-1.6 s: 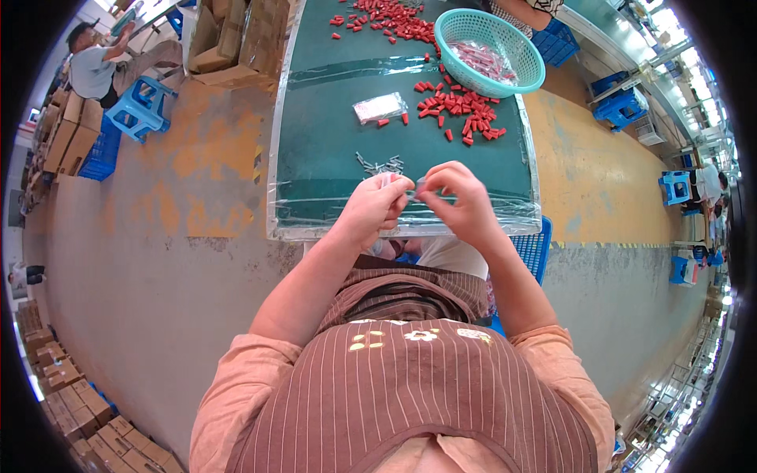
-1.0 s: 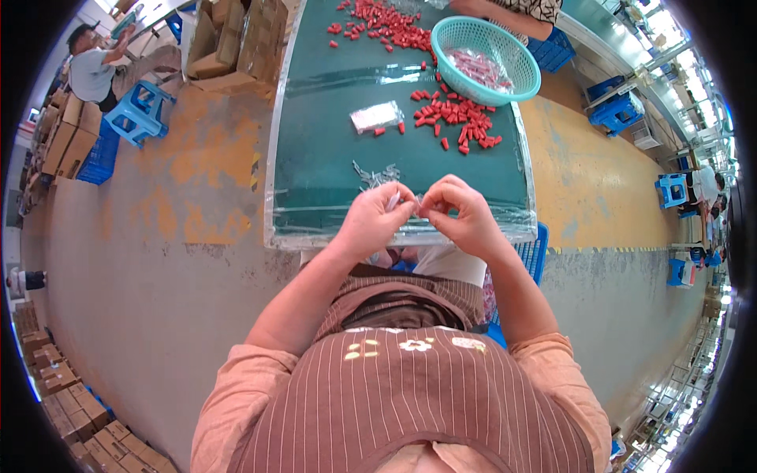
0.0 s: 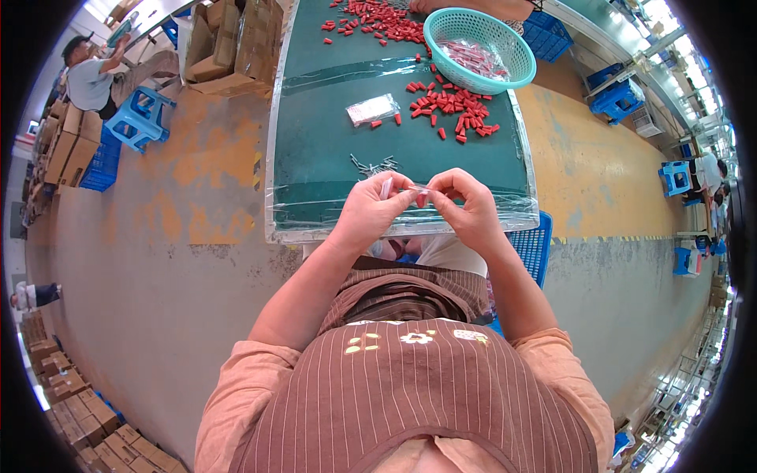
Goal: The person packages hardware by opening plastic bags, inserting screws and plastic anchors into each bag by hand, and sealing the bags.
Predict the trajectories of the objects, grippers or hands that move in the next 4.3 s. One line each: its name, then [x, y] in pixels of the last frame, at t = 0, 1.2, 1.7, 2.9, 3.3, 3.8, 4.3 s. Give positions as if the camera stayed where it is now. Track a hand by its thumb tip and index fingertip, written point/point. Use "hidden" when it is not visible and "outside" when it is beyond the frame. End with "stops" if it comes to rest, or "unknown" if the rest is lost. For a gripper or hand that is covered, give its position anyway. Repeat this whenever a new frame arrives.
small clear zip bag with hardware: [421, 195] [526, 250] hidden hidden hidden hidden hidden
small bunch of empty zip bags: [387, 188] [422, 205] [429, 221] [400, 200] [393, 204] [395, 196] [391, 197]
left hand: [415, 192]/[415, 194] [450, 222]/[453, 212] [457, 239]/[454, 197] [420, 196]/[418, 205] [411, 195]/[404, 211] [421, 199]/[425, 194] [420, 206]/[418, 208]
right hand: [433, 197]/[433, 190] [529, 245]/[529, 241] [443, 220]/[439, 216] [426, 211]/[425, 208] [436, 200]/[437, 202] [446, 201]/[444, 184] [447, 196]/[450, 176]

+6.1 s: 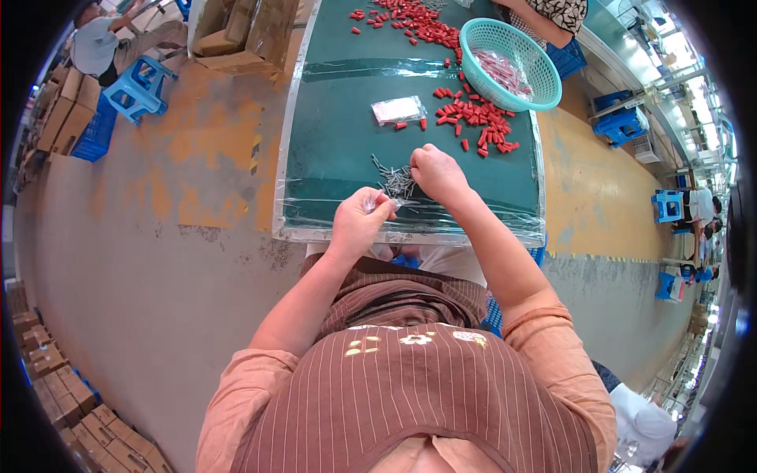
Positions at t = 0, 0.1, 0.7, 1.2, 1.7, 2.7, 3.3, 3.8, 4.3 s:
small clear zip bag: [396, 203] [397, 203] [416, 193] [419, 192] [427, 196] [419, 195] hidden hidden hidden
small bunch of empty zip bags: [370, 205] [369, 203] [396, 185] [405, 183] [404, 182] [396, 183] hidden hidden hidden
handful of red plastic anchors: [493, 129] [493, 129] [493, 129] [493, 129] [493, 129] [493, 129] [454, 124] [440, 136] [440, 168]
small metal screws: hidden hidden [423, 177] [422, 187] [428, 197] hidden hidden hidden hidden
left hand: [391, 205]/[389, 207] [392, 202]/[389, 204] [413, 191]/[409, 194] [422, 190]/[419, 191] [422, 190]/[419, 190] [412, 191]/[408, 201] [384, 182]/[380, 188] [387, 187]/[383, 194] [399, 199]/[395, 207]
right hand: [418, 167]/[416, 165] [419, 168]/[419, 167] [426, 182]/[427, 179] [429, 194]/[430, 188] [439, 192]/[436, 178] [498, 137]/[509, 132] [439, 136]/[449, 121] [433, 146]/[437, 144] [441, 153]/[440, 149]

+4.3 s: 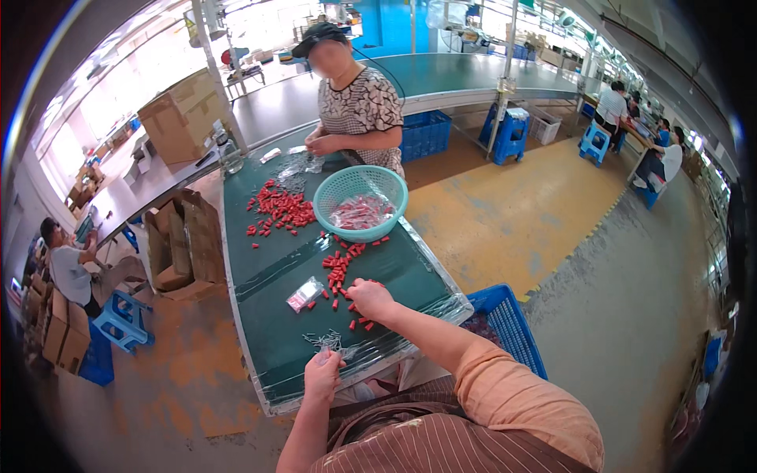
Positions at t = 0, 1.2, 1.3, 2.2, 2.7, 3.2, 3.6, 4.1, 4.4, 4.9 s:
small bunch of empty zip bags: hidden hidden hidden [341, 346] [349, 352] [350, 352] [344, 353] [341, 352] [342, 353] [330, 361]
handful of red plastic anchors: [358, 315] [371, 297] stops
left hand: [338, 353]/[339, 361] [342, 348]/[345, 350] [347, 340]/[349, 343] [356, 342]/[358, 349] [364, 348]/[366, 347] [366, 352]/[363, 353] [364, 350]/[363, 350] [360, 347]/[360, 349] [361, 348]/[362, 349] [350, 352]/[350, 355]
right hand: [357, 302]/[356, 299] [362, 343]/[356, 341] [366, 335]/[362, 329] [368, 346]/[364, 342] [368, 345]/[368, 343] [366, 349]/[365, 345] [372, 342]/[369, 334] [376, 341]/[371, 333] [372, 343]/[367, 335] [364, 352]/[362, 342]

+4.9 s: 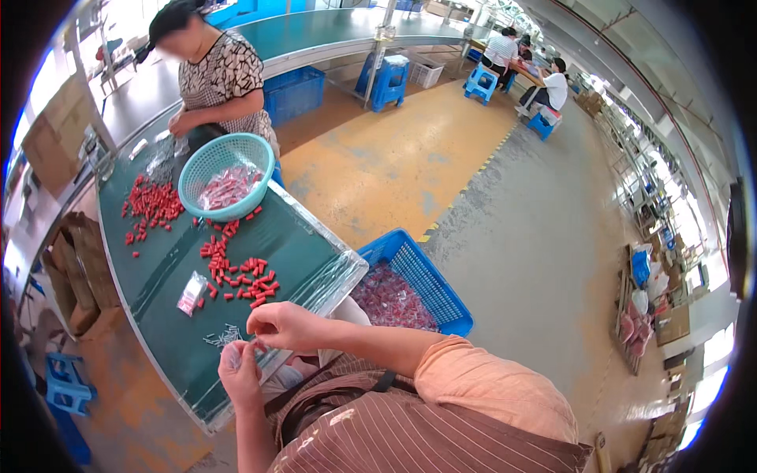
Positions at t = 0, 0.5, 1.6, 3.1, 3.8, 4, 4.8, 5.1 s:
small clear zip bag: [255, 343] [256, 341] [310, 321] hidden hidden hidden hidden hidden
small clear zip bag: hidden hidden hidden [263, 350] [231, 346] [239, 349] [277, 337] [262, 344]
small bunch of empty zip bags: [233, 361] [238, 356] [256, 345] [245, 364] [202, 375] [213, 368] [233, 355] [241, 350]
left hand: [248, 345]/[250, 348] [253, 344]/[253, 345] [272, 338]/[275, 341] [245, 346]/[258, 356] [212, 364]/[215, 360] [221, 358]/[229, 351] [278, 343]/[277, 326] [248, 344]/[258, 344]
right hand: [261, 342]/[255, 332] [265, 343]/[257, 334] [325, 313]/[318, 305] [264, 338]/[268, 343] [226, 338]/[218, 326] [230, 341]/[219, 332] [275, 340]/[277, 344] [262, 339]/[254, 338]

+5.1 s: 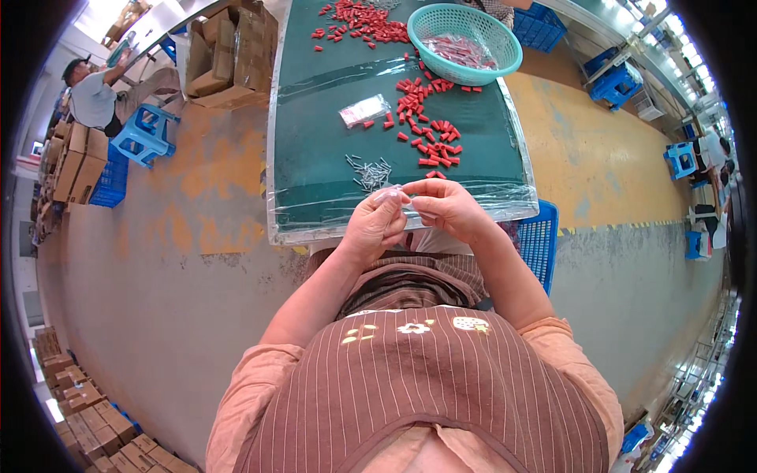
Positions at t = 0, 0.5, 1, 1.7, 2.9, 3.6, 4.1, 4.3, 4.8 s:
small clear zip bag: [408, 206] [409, 232] [375, 224] [391, 220] [413, 196] [406, 220] [384, 201] [375, 201] [371, 201]
left hand: [397, 196]/[405, 203] [402, 219]/[397, 230] [362, 190]/[370, 205] [375, 191]/[381, 194] [404, 202]/[401, 208] [406, 216]/[401, 220] [375, 204]/[375, 209] [367, 203]/[366, 208] [363, 204]/[361, 207]
right hand: [413, 202]/[402, 195] [394, 213]/[389, 210] [384, 214]/[379, 203] [395, 209]/[391, 190] [426, 187]/[425, 171] [413, 216]/[412, 215] [399, 186]/[397, 183] [394, 166]/[396, 161] [398, 168]/[398, 164]

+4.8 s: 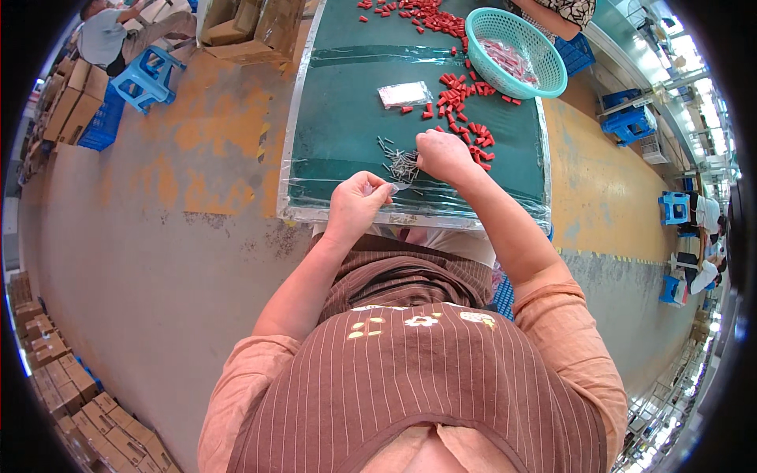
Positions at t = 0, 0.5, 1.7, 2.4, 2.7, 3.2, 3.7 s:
small clear zip bag: [400, 187] [403, 188] [424, 182] [417, 182] [422, 180] [426, 186] [432, 178]
small metal screws: hidden [422, 156] [426, 186] hidden hidden hidden hidden
red plastic anchor: hidden hidden hidden [454, 173] [446, 173] [428, 174] [446, 169]
left hand: [391, 188]/[388, 191] [392, 187]/[388, 191] [417, 172]/[411, 175] [411, 176]/[404, 179] [414, 177]/[409, 180] [426, 175]/[417, 180] [425, 174]/[420, 179]
right hand: [427, 157]/[427, 152] [427, 157]/[428, 151] [441, 185]/[437, 180] [466, 180]/[466, 173] [455, 177]/[457, 171] [436, 184]/[436, 175] [451, 174]/[453, 166]

